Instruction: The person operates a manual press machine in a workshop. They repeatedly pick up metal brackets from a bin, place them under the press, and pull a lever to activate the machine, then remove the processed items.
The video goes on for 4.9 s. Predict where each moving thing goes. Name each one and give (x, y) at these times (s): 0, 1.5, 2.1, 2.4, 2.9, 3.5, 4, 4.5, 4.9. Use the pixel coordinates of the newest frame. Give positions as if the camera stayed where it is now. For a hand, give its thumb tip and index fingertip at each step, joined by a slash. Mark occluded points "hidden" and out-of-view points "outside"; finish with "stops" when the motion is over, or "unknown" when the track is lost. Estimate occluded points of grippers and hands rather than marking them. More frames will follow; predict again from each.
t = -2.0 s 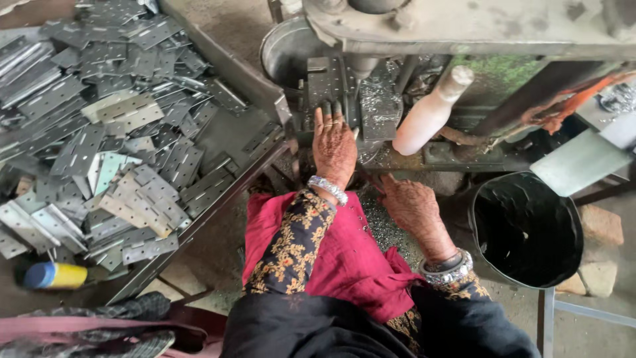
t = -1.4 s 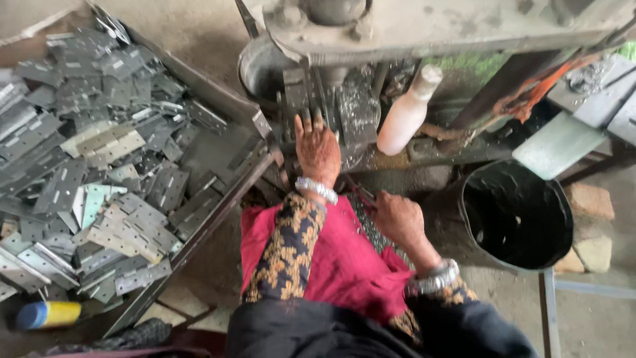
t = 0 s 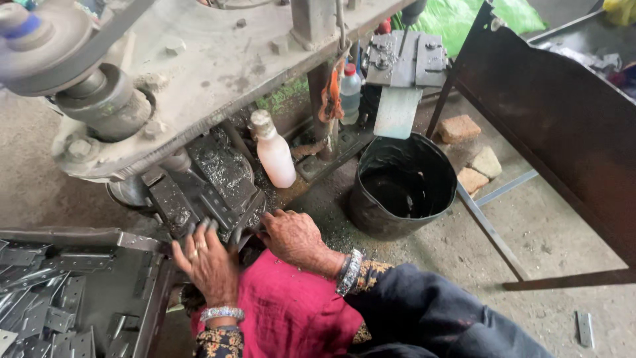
metal press lever: (248, 237) (289, 241) (291, 243) (291, 245) (293, 244) (239, 240) (242, 240) stops
steel hinge: (217, 221) (197, 188) (197, 186) (187, 176) (183, 174) hidden hidden hidden hidden
steel hinge: hidden hidden hidden hidden hidden hidden (145, 260) (134, 264) (133, 281)
left hand: (230, 229)/(210, 221) (223, 197)/(204, 198) (218, 199)/(204, 195) (208, 194)/(197, 186) (203, 188)/(192, 181) (161, 264)/(134, 256) (163, 261)/(136, 245) (142, 272)/(126, 272) (131, 292)/(111, 293)
right hand: (260, 238)/(268, 225) (295, 251)/(306, 240) (296, 254)/(308, 242) (297, 253)/(309, 241) (302, 256)/(312, 245) (249, 232)/(258, 216) (257, 234)/(264, 218) stops

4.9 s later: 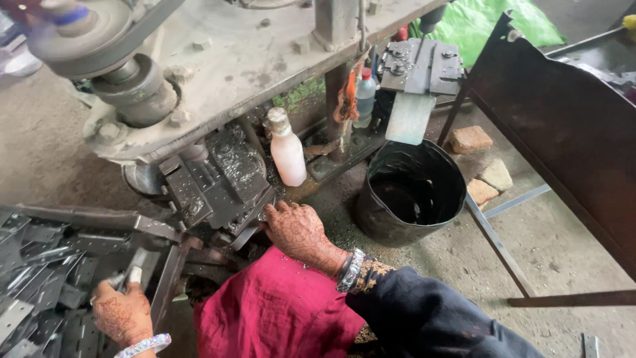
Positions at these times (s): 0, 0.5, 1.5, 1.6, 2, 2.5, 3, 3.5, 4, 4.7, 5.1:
metal press lever: (250, 231) (260, 218) (266, 215) stops
steel hinge: (139, 268) (136, 267) (208, 184) stops
left hand: (137, 278)/(118, 279) (146, 268)/(147, 259) (241, 195)/(219, 192) (239, 194)/(217, 190) stops
right hand: (263, 227)/(272, 212) (266, 215)/(263, 195) (273, 214)/(275, 197) (274, 214)/(276, 199) (272, 215)/(271, 194) (274, 215)/(277, 200) (274, 218)/(277, 202) (276, 218)/(278, 200) (277, 220)/(280, 203) stops

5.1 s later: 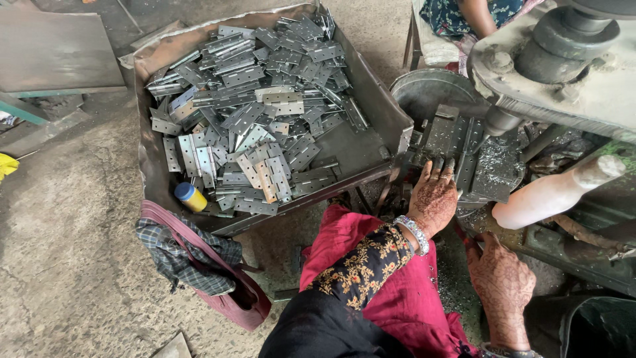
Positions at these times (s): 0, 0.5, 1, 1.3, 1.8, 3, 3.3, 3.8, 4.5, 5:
metal press lever: (462, 235) (465, 239) (464, 244) (464, 244) (461, 265) (457, 268) (457, 262) (473, 241) (471, 238) (471, 245)
steel hinge: (454, 158) (453, 161) (457, 165) (458, 160) (461, 156) (465, 143) (465, 136) (464, 183) (464, 181) (462, 160)
left hand: (460, 192)/(448, 176) (455, 188)/(450, 176) (462, 196)/(450, 176) (465, 190)/(451, 175) (463, 190)/(453, 173) (465, 171)/(463, 158) (468, 161)/(463, 157) (459, 205)/(457, 187) (464, 199)/(451, 180) (472, 189)/(457, 167)
right hand: (467, 246)/(484, 239) (464, 247)/(483, 239) (464, 259)/(484, 258) (461, 260)/(481, 257) (455, 277)/(473, 281) (455, 276)/(470, 282) (462, 275)/(476, 278) (484, 234)/(500, 218) (481, 236)/(492, 235) (471, 246)/(488, 240)

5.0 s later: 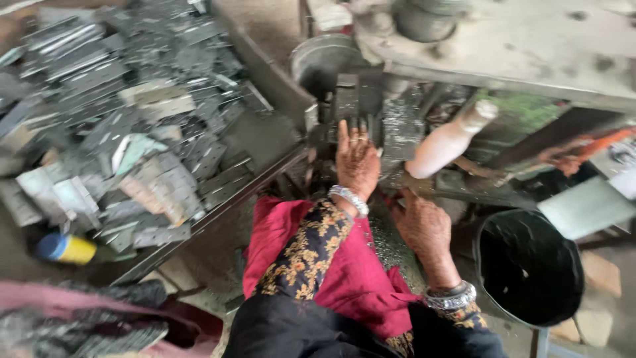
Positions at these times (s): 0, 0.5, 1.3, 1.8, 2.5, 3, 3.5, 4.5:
metal press lever: (390, 204) (383, 223) (385, 224) (389, 219) (388, 205) (384, 192) stops
steel hinge: (366, 124) (362, 123) (365, 108) (367, 105) hidden hidden hidden hidden
left hand: (380, 151)/(363, 132) (375, 151)/(362, 136) (370, 136)/(366, 121) (372, 128)/(367, 118) (256, 162)/(257, 164) (257, 148)/(247, 145) (250, 160)/(242, 145) (257, 157)/(251, 141)
right hand: (390, 205)/(403, 195) (379, 238)/(394, 235) (381, 236)/(396, 233) (384, 231)/(398, 220) (399, 202)/(411, 191) (395, 192)/(405, 181) (392, 190)/(402, 184) (389, 194)/(397, 188)

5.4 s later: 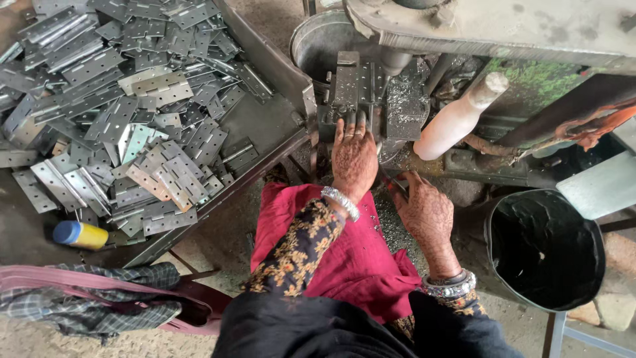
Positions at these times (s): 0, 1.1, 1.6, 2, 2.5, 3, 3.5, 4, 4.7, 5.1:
metal press lever: (391, 184) (390, 201) (389, 206) (405, 207) (405, 207) (377, 169) (379, 187) (385, 190) (387, 186) (390, 194)
pale pink plastic bottle: (455, 120) (455, 120) (455, 120) (455, 120) (449, 106) stops
steel hinge: (364, 115) (366, 86) (367, 82) (374, 119) (373, 114) (369, 131) (359, 134) (369, 135) (370, 104) (370, 108)
left hand: (383, 141)/(366, 130) (372, 109)/(367, 100) (373, 101)/(369, 93) (381, 155)/(362, 128) (370, 161)/(360, 126) (356, 151)/(358, 137) (355, 147)/(356, 131) (378, 145)/(368, 127) (381, 121)/(366, 105) (380, 133)/(363, 116)
right hand: (391, 190)/(404, 176) (394, 211)/(409, 203) (389, 218)/(402, 210) (429, 176)/(421, 168) (432, 136)/(433, 125) (404, 183)/(400, 176) (398, 206)/(398, 189) (398, 202)/(399, 191) (397, 207)/(401, 184) (394, 214)/(408, 205)

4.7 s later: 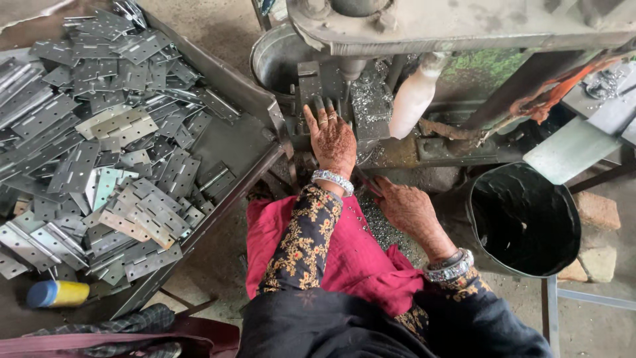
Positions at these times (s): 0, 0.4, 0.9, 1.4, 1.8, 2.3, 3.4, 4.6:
metal press lever: (368, 184) (373, 192) (374, 192) (375, 207) (375, 206) (376, 201) hidden (343, 176)
steel hinge: (336, 107) (336, 111) (337, 110) (337, 99) (334, 93) hidden hidden hidden
left hand: (350, 122)/(332, 109) (351, 134)/(331, 120) (347, 135)/(335, 122) (346, 127)/(337, 112) (342, 119)/(333, 107) (339, 114)/(334, 107) (234, 117)/(214, 120) (217, 166)/(220, 153)
right hand: (380, 204)/(379, 181) (379, 211)/(390, 199) (377, 213)/(392, 209) (376, 214)/(389, 211) (375, 215)/(389, 214) (379, 218)/(388, 213) (372, 187)/(388, 178) (369, 194)/(382, 178)

